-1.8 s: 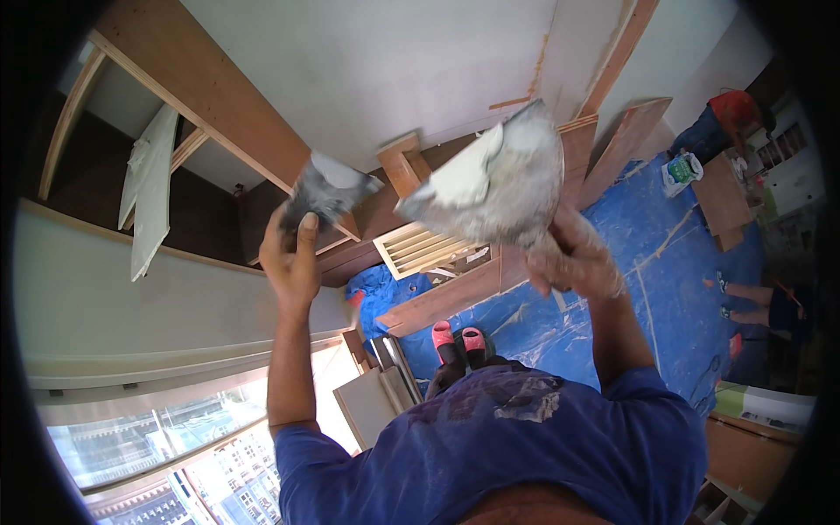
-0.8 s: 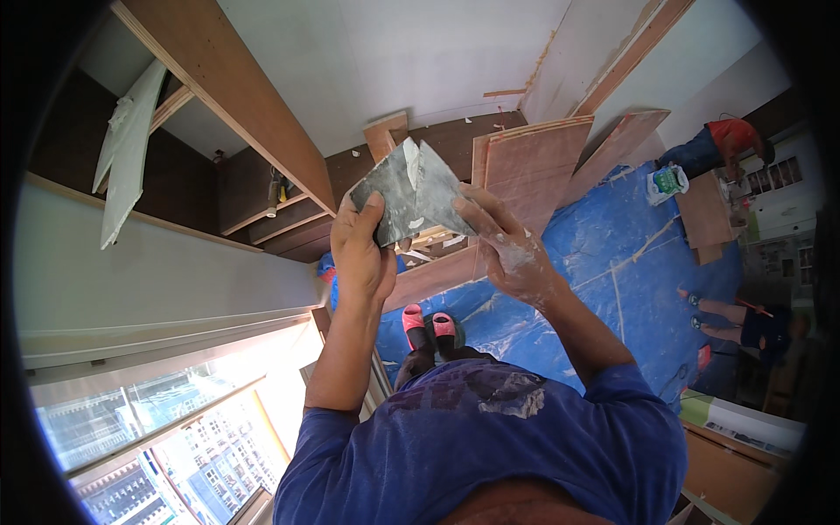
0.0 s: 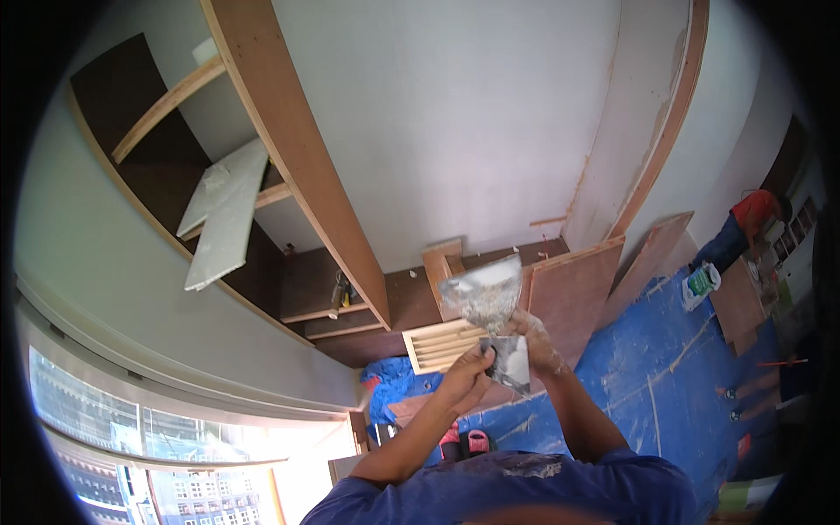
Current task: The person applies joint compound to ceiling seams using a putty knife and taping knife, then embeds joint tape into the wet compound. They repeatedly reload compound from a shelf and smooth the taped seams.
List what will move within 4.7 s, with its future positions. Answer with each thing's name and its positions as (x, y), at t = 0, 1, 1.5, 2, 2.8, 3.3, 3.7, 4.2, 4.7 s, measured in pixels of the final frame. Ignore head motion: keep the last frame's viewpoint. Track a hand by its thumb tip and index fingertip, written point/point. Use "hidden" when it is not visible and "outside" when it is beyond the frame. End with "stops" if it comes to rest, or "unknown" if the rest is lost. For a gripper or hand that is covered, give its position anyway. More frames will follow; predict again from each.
wide taping knife with handle: (486, 297) (495, 285) (399, 324) (384, 339) (406, 356) (416, 327) (491, 301) (583, 264) (515, 288)
rectangular metal scraper blade: (507, 362) (536, 300) (449, 326) (440, 343) (455, 340) (464, 337) (527, 312) (597, 279) (583, 239)
left hand: (488, 350)/(501, 338) (528, 320)/(531, 313) (440, 339)/(445, 341) (428, 360)/(430, 369) (442, 391)/(446, 393) (455, 357)/(457, 356) (474, 338)/(471, 328) (501, 317)/(494, 288) (468, 343)/(487, 309)
right hand: (498, 329)/(488, 312) (550, 320)/(547, 315) unknown

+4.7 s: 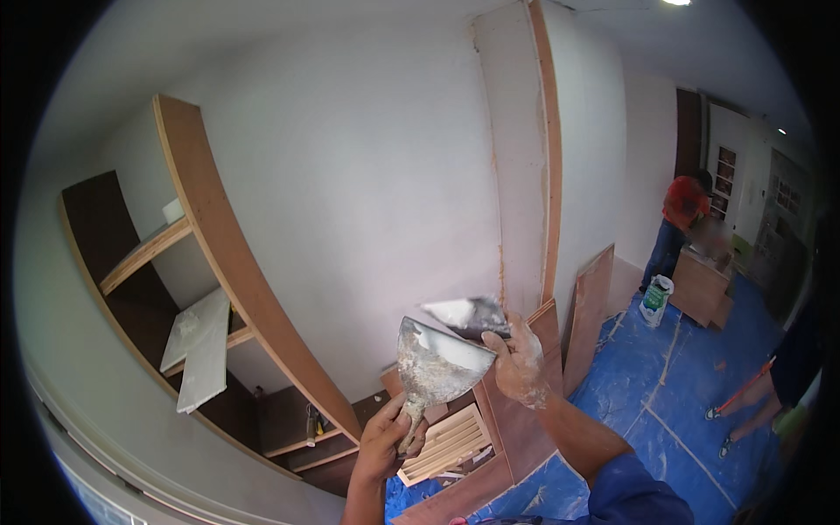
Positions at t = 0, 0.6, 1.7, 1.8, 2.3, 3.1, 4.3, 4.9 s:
wide taping knife with handle: (433, 367) (405, 373) (433, 402) (424, 397) (371, 387) (192, 205) (200, 212) (205, 208)
rectangular metal scraper blade: (470, 315) (508, 360) (517, 368) (510, 385) (510, 355) outside hidden hidden
left hand: (406, 415)/(419, 390) (409, 422)/(404, 401) (422, 444)/(422, 429) (420, 442)/(415, 425) (362, 418)/(353, 398) (206, 228)/(184, 222) (205, 242)/(178, 219) (205, 243)/(179, 217)
right hand: (489, 338)/(483, 311) (528, 369)/(514, 356) (529, 391)/(509, 364) (526, 399)/(510, 379) (529, 356)/(504, 344) outside unknown

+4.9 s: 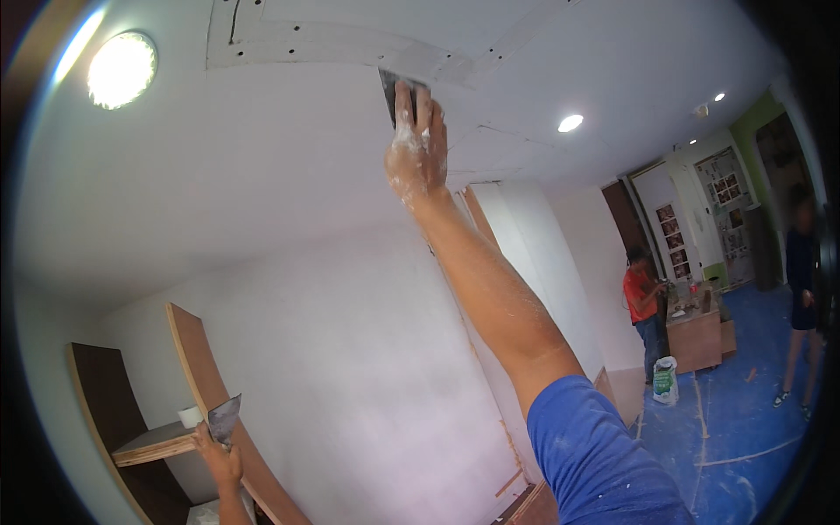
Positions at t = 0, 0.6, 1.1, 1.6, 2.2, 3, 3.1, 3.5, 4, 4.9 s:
wide taping knife with handle: (224, 420) (224, 423) (228, 416) (200, 410) (393, 480) (390, 489) (300, 477) (231, 435) (274, 486) outside
rectangular metal scraper blade: (402, 94) (335, 117) (465, 59) (441, 228) (421, 445) (434, 449) (399, 411) (317, 107) (284, 32) (249, 81)
left hand: (229, 451)/(200, 423) (230, 451)/(202, 423) (236, 444)/(208, 416) (221, 438)/(206, 426) (385, 513)/(402, 515) (375, 516)/(365, 503) (314, 497)/(299, 486) (249, 453)/(231, 443) (296, 502)/(273, 489) outside
right hand: (401, 135)/(403, 87) (359, 145)/(355, 97) (454, 70)/(463, 50) (449, 247)/(440, 222) (448, 444)/(416, 438) (451, 434)/(428, 439) (423, 399)/(398, 400) (339, 106)/(318, 103) (328, 6)/(314, 29) (271, 72)/(258, 73)

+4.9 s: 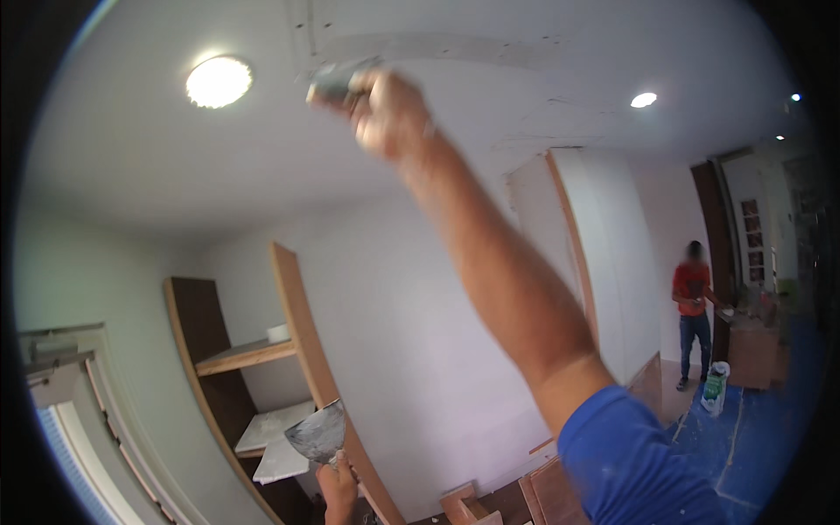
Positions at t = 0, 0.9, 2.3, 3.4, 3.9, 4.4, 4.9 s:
wide taping knife with handle: (319, 437) (393, 380) (375, 412) hidden hidden outside (389, 517)
rectangular metal scraper blade: (341, 83) (526, 242) (402, 384) (347, 69) (288, 80) (365, 496) (438, 475)
left hand: (347, 454)/(344, 446) (392, 416)/(390, 398) (368, 448)/(380, 433) outside outside outside outside
right hand: (358, 78)/(347, 74) (535, 260)/(523, 235) (445, 386)/(402, 380) (323, 100)/(348, 69) (269, 132)/(296, 90) (415, 497)/(359, 493) (453, 488)/(439, 464)

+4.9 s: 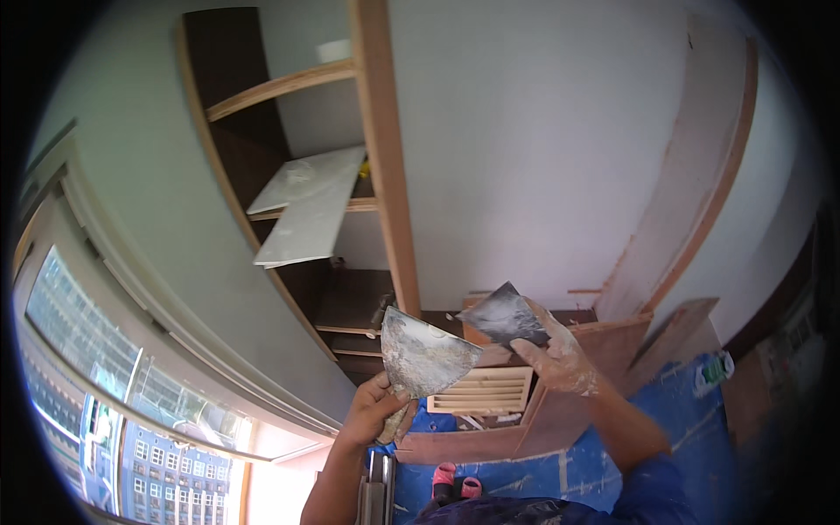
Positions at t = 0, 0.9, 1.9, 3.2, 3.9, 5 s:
wide taping knife with handle: (420, 360) (331, 173) (339, 183) stops
rectangular metal scraper blade: (505, 318) (513, 441) hidden (563, 416) (544, 440) (568, 444)
roll of white mesh joint tape: (335, 51) (335, 51) (331, 26) (577, 363) (568, 394) (536, 415)
left hand: (407, 395)/(415, 382) (325, 185)/(317, 184) (323, 43)/(313, 28) (554, 318)/(567, 344) (560, 377)/(566, 368) (536, 405)/(547, 388)
right hand: (518, 348)/(513, 302) (519, 448)/(519, 442) (548, 472)/(547, 468) (580, 416)/(578, 407) (565, 439)/(564, 428) (579, 431)/(567, 428)

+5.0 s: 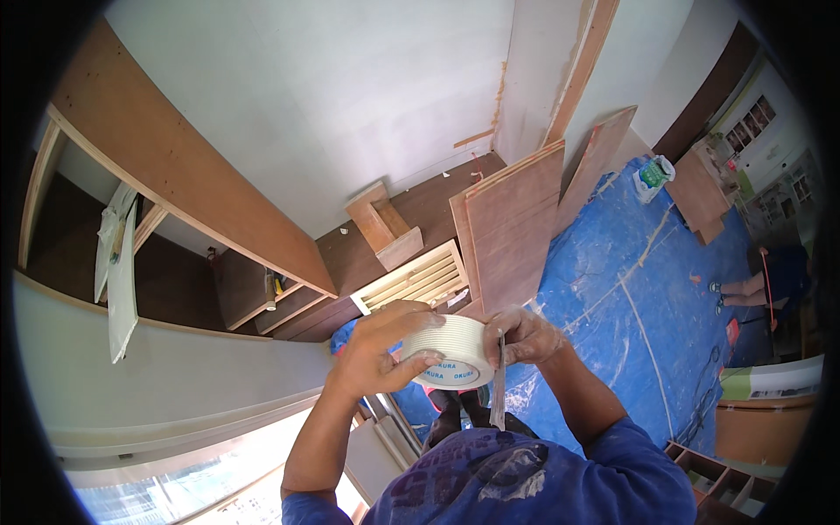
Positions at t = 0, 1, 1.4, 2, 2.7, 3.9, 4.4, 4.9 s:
rectangular metal scraper blade: (499, 387) (457, 396) (445, 402) (452, 412) (513, 352) (456, 350) (450, 360) (448, 357)
roll of white mesh joint tape: (446, 352) (406, 336) (417, 358) (402, 356) (431, 354) (383, 330) (389, 330) (390, 323)
left hand: (432, 355)/(438, 322) (386, 325)/(376, 304) (401, 358)/(412, 330) (388, 352)/(365, 331) (414, 374)/(379, 339) (377, 362)/(361, 326) (389, 359)/(368, 325) (386, 360)/(369, 319)
right hand: (507, 367)/(491, 363) (466, 376)/(456, 372) (454, 380)/(443, 376) (463, 387)/(453, 383) (485, 311)/(479, 329) (458, 313)/(438, 327) (461, 335)/(439, 335) (463, 333)/(439, 335)

